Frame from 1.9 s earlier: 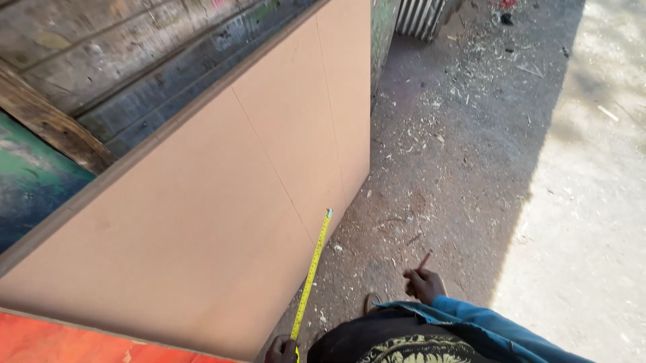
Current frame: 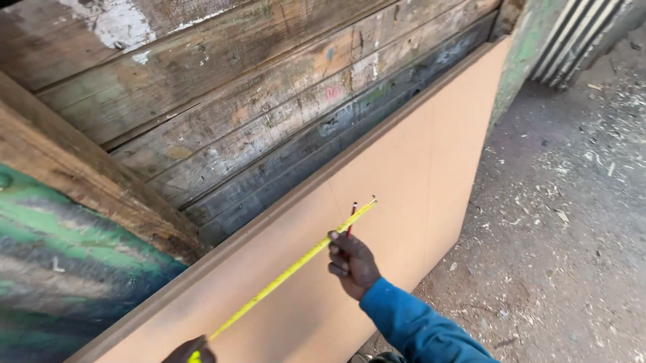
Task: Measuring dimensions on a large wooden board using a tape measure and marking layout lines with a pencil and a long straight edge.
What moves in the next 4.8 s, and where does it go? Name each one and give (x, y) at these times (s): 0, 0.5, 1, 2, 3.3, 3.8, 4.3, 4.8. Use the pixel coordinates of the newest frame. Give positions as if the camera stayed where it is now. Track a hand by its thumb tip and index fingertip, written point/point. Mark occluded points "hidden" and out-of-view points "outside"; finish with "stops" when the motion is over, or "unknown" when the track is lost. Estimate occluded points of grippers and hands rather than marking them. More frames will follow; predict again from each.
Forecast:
yellow tape measure: (196, 356) (165, 342) (150, 350) (152, 348) (152, 354) (154, 355) (148, 356) (149, 355)
red pencil: (350, 222) (322, 201) (322, 215) (337, 199) (343, 226) (307, 239) (287, 244) (281, 238)
right hand: (332, 235)/(333, 239) (301, 214)/(301, 219) (303, 227)/(302, 243) (315, 208)/(311, 214) (326, 232)/(320, 238) (292, 253)/(284, 265) (271, 250)/(265, 239) (267, 242)/(260, 235)

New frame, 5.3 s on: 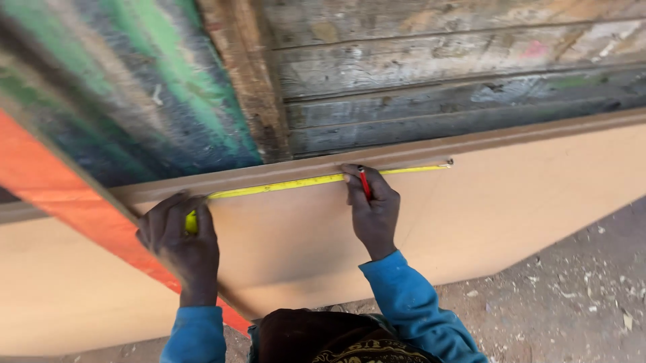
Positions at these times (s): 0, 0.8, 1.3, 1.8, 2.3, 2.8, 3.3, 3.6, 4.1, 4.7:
yellow tape measure: (191, 222) (192, 218) (171, 225) (154, 225) (138, 228) (145, 219) (147, 214) stops
red pencil: (364, 183) (364, 181) (369, 182) (370, 177) (370, 177) (369, 176) (366, 174) (371, 177) (301, 212) (269, 215)
left hand: (200, 202)/(201, 204) (195, 199)/(196, 202) (189, 205)/(182, 206) (169, 207)/(162, 209) (146, 209)/(144, 207) (146, 206)/(148, 203) stops
right hand: (348, 177)/(345, 168) (349, 176)/(343, 166) (345, 174)/(342, 168) (345, 175)/(343, 168) (343, 174)/(342, 169) (342, 175)/(342, 169) (336, 173)/(337, 163) (341, 178)/(344, 164) (287, 207)/(272, 213) (242, 204)/(242, 199)

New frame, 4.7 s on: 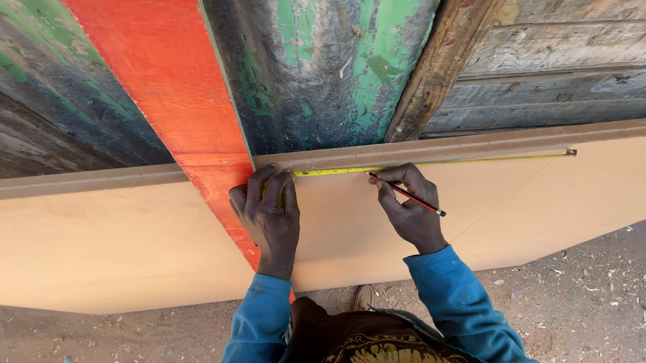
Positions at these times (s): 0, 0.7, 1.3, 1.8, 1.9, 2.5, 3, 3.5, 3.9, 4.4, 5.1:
yellow tape measure: (284, 186) (284, 185) (284, 185) (284, 184) (284, 185) (274, 186) (269, 186) (271, 187) (280, 191) (273, 199) outside
red pencil: (408, 195) (405, 194) (380, 199) (378, 199) (378, 199) (376, 202) (371, 203) (371, 201) (368, 206) (403, 323) (444, 335)
left hand: (286, 175)/(290, 180) (286, 175)/(290, 178) (287, 174)/(290, 179) (285, 175)/(289, 177) (285, 175)/(290, 178) (286, 175)/(289, 179) (283, 175)/(288, 179) (284, 177)/(288, 180) (281, 179)/(286, 187) (275, 184)/(278, 188) (319, 352)/(316, 354)
right hand: (378, 182)/(379, 178) (378, 181)/(378, 178) (352, 189)/(351, 182) (354, 187)/(352, 182) (354, 188)/(352, 182) (346, 185)/(345, 180) (343, 184)/(341, 182) (342, 184)/(339, 182) (339, 196)/(336, 193) (373, 309)/(374, 307) (430, 335)/(424, 316)

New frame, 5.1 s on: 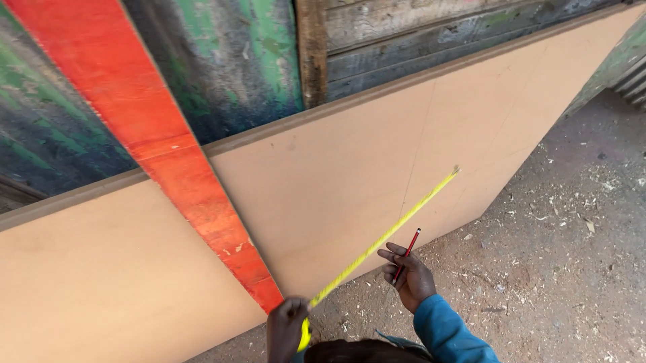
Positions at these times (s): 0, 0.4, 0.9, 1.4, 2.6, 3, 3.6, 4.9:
yellow tape measure: (304, 333) outside outside (380, 305) (311, 286) stops
red pencil: (407, 254) (425, 270) (426, 292) (426, 287) (376, 257) (375, 258) (375, 258) (389, 262)
left hand: (310, 308)/(308, 311) outside outside (316, 303)/(316, 300) (310, 280)/(310, 279) stops
right hand: (396, 257)/(388, 246) (407, 277)/(399, 275) (404, 293)/(411, 300) (406, 286)/(409, 293) (364, 257)/(365, 258) (365, 256)/(366, 259) (365, 256)/(366, 257) (381, 260)/(382, 257)

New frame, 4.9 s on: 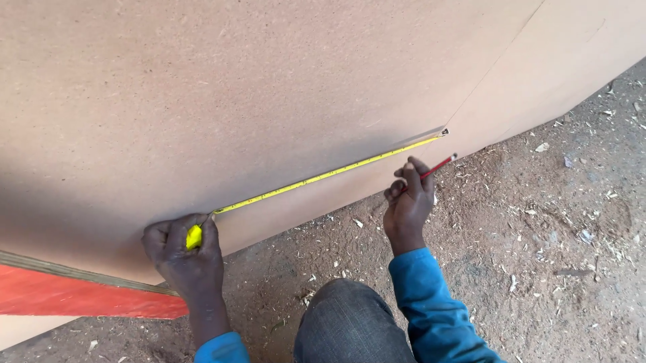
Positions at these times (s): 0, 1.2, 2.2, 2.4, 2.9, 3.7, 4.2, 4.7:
yellow tape measure: (194, 236) (188, 233) (187, 233) (187, 234) (188, 235) (198, 232) outside hidden
red pencil: (432, 170) (318, 189) (305, 211) (294, 217) (285, 219) (289, 222) (435, 288) hidden
left hand: (204, 220)/(200, 215) (201, 216)/(195, 214) (199, 216)/(194, 218) (197, 215)/(194, 219) (200, 215)/(197, 219) (209, 216)/(205, 218) (336, 352)/(343, 350) unknown
right hand: (408, 166)/(411, 160) (307, 193)/(287, 202) (274, 202)/(275, 199) (263, 210)/(262, 206) (254, 208)/(252, 206) (262, 213)/(258, 211) (369, 297)/(376, 309) unknown

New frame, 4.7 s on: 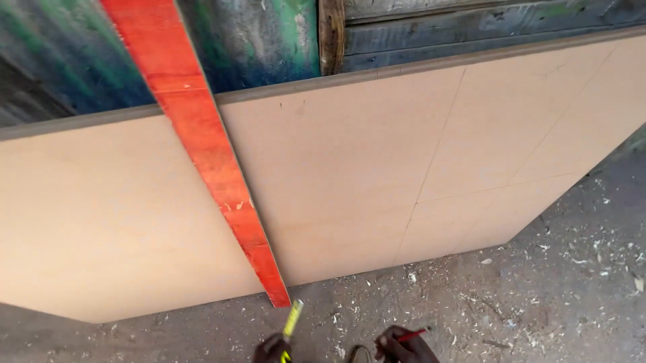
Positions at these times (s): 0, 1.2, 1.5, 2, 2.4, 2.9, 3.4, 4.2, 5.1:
yellow tape measure: (286, 355) (139, 152) outside outside (45, 212) (117, 320) (101, 241) (120, 126) (121, 125)
red pencil: (412, 336) outside outside (264, 339) (241, 352) (165, 290) (268, 170) (322, 110) (322, 110)
long red wooden straight edge: (187, 101) (161, 101) (46, 137) outside (11, 107) stops
left hand: (287, 340)/(291, 341) (134, 104)/(134, 117) (112, 332)/(118, 321) (12, 209)/(35, 204) (11, 171)/(11, 160) (159, 276)/(188, 276) (136, 225)/(135, 222) (139, 120)/(133, 116) (142, 122)/(133, 116)
right hand: (382, 337)/(380, 345) (277, 354)/(273, 354) (312, 354)/(305, 357) (249, 322)/(246, 328) (218, 338)/(215, 348) (135, 302)/(137, 295) (242, 183)/(245, 183) (294, 106)/(296, 103) (293, 106)/(297, 102)

